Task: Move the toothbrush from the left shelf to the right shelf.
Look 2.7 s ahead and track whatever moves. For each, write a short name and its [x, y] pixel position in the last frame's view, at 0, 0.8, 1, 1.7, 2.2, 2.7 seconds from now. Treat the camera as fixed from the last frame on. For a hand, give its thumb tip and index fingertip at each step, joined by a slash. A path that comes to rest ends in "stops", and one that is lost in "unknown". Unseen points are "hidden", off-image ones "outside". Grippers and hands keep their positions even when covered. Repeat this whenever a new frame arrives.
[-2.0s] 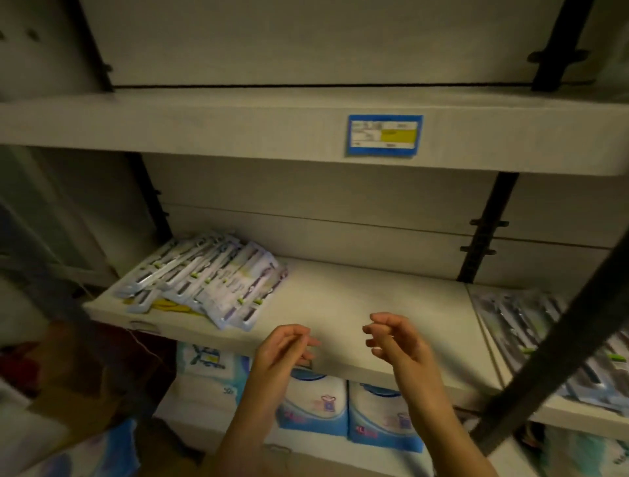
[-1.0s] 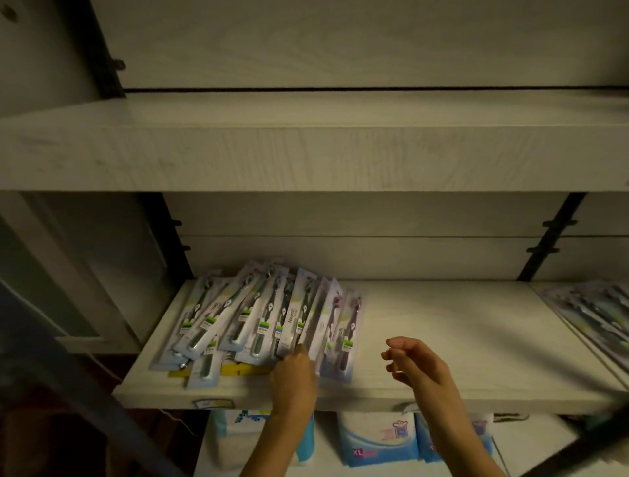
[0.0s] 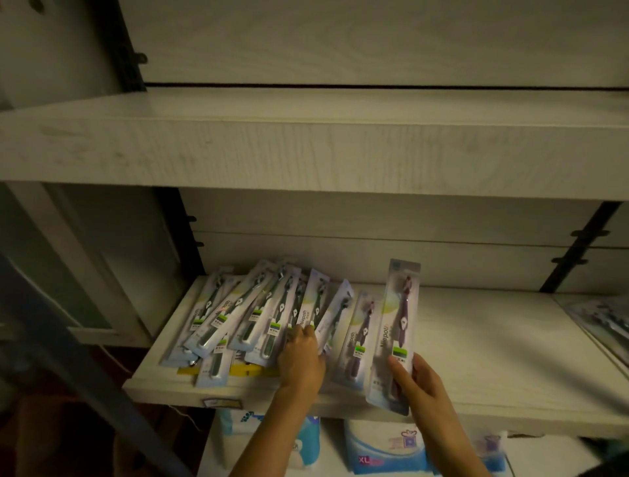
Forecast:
purple toothbrush pack: [397, 334] [422, 324] [465, 338] outside outside outside
green toothbrush pack: [313, 310] [342, 310] [384, 318] outside outside outside
left hand: [325, 345]/[311, 322] [349, 370]/[339, 348] [389, 392]/[379, 364] outside outside outside
right hand: [387, 362]/[379, 353] [420, 366]/[407, 350] [463, 379]/[453, 372] outside outside outside

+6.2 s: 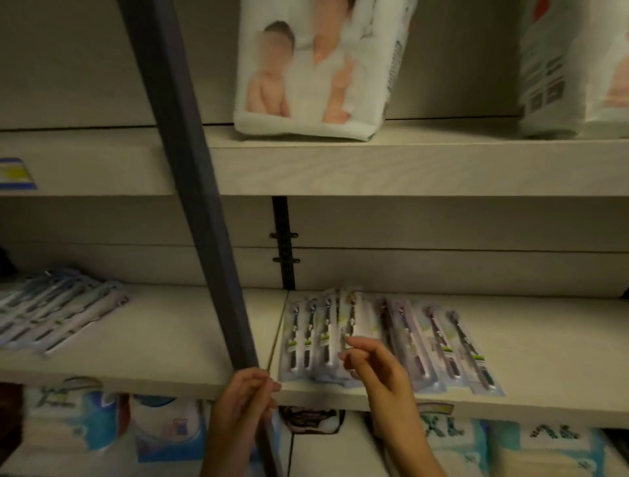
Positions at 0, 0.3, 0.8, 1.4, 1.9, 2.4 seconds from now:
purple toothbrush pack: [88, 323] [88, 323] [88, 323] [88, 323] [94, 317] [61, 328]
left hand: [261, 389]/[268, 382] [174, 382]/[176, 377] [78, 364]/[76, 363] [25, 342]/[20, 344] [61, 329]/[69, 323] outside/[8, 342]
right hand: [352, 352]/[342, 345] [215, 378]/[208, 367] [137, 350]/[131, 340] [43, 341]/[33, 331] [50, 340]/[38, 332] outside/[43, 332]

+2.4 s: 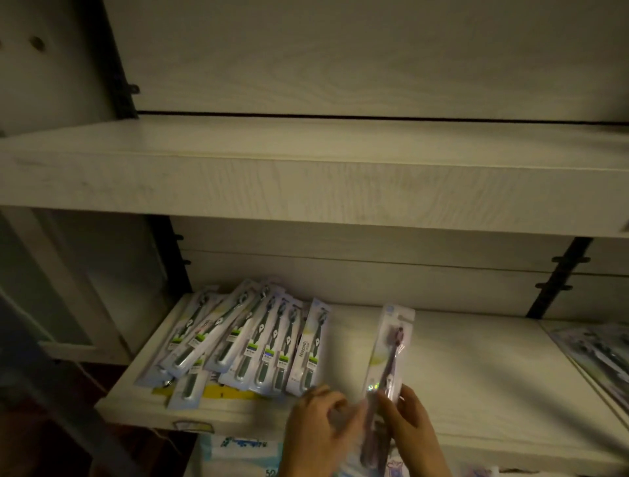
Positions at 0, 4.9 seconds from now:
purple toothbrush pack: [386, 382] outside
green toothbrush pack: [312, 349] outside
right hand: [360, 391]/[372, 389] outside

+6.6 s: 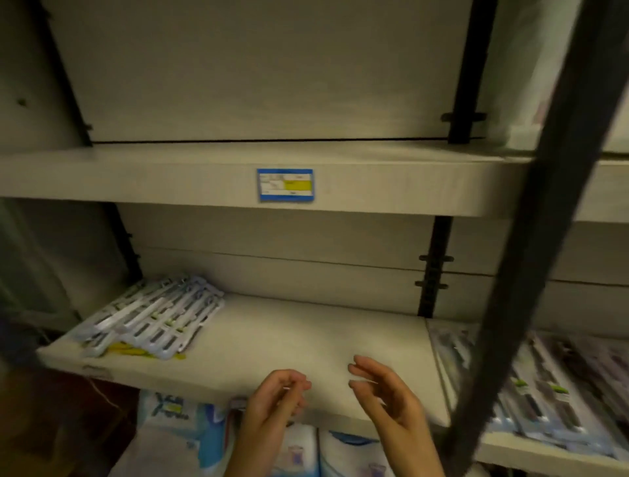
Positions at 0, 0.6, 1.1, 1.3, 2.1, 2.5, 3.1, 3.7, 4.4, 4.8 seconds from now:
green toothbrush pack: hidden [155, 308] [155, 308] [155, 308] [149, 299] [144, 308] [156, 317] [181, 330] [344, 416] outside
green toothbrush pack: hidden [135, 304] [135, 304] [135, 304] [135, 304] [135, 304] [130, 286] [153, 327] [296, 399] [419, 442]
left hand: [302, 387]/[304, 386] [153, 368]/[154, 367] [105, 338]/[107, 335] [111, 318]/[111, 314] [138, 313]/[130, 303] [107, 317]/[109, 311] [114, 308]/[109, 297] [136, 356]/[146, 341] [293, 448]/[294, 422] outside
right hand: [349, 392]/[349, 366] [208, 358]/[202, 347] [138, 342]/[133, 335] [140, 343]/[138, 339] [141, 330]/[139, 324] [115, 311]/[137, 310] [140, 329]/[144, 319] [145, 341]/[177, 339] [323, 453]/[334, 426] outside

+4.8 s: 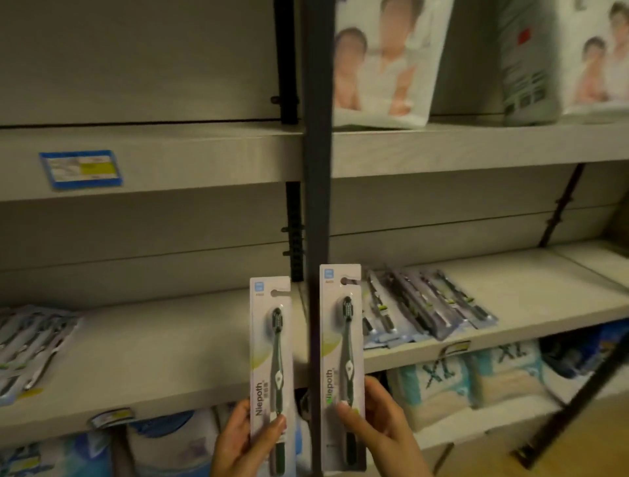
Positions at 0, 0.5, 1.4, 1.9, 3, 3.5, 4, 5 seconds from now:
green toothbrush pack: [343, 368] [480, 325] [495, 291] [472, 293] [470, 294] [470, 294] [470, 294] hidden
green toothbrush pack: [272, 376] [408, 332] [480, 288] [474, 286] [483, 291] [489, 295] [489, 295] hidden
left hand: [285, 428]/[277, 401] [434, 367]/[420, 349] [503, 306]/[490, 296] [495, 297]/[483, 291] [471, 314]/[462, 311] [456, 304]/[461, 302] [317, 346]/[327, 339] outside
right hand: [332, 416]/[333, 380] [483, 354]/[478, 334] [495, 294]/[498, 294] [473, 288]/[479, 288] [492, 297]/[488, 303] [498, 290]/[494, 284] [351, 320]/[348, 314] [9, 385]/outside

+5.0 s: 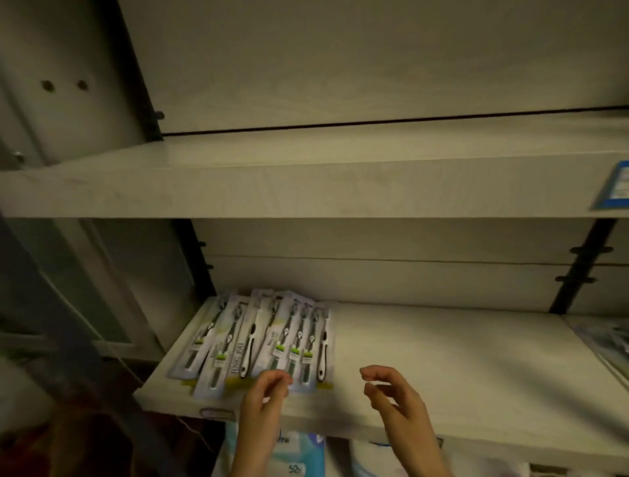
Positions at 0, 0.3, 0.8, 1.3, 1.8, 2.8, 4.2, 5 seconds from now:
green toothbrush pack: [282, 337] [280, 332] [300, 322] [332, 358] [345, 362] [399, 374] outside outside
green toothbrush pack: [297, 342] [297, 342] [296, 338] [295, 333] [296, 325] [351, 363] outside outside
left hand: [283, 378]/[289, 378] [287, 354]/[263, 332] [298, 369]/[284, 337] [304, 349]/[290, 336] [300, 350]/[283, 327] [365, 426]/[354, 375] outside outside
right hand: [365, 391]/[358, 380] [351, 390]/[343, 381] [325, 368]/[326, 357] [331, 376]/[338, 361] [344, 383]/[351, 368] [394, 410]/[400, 383] outside outside

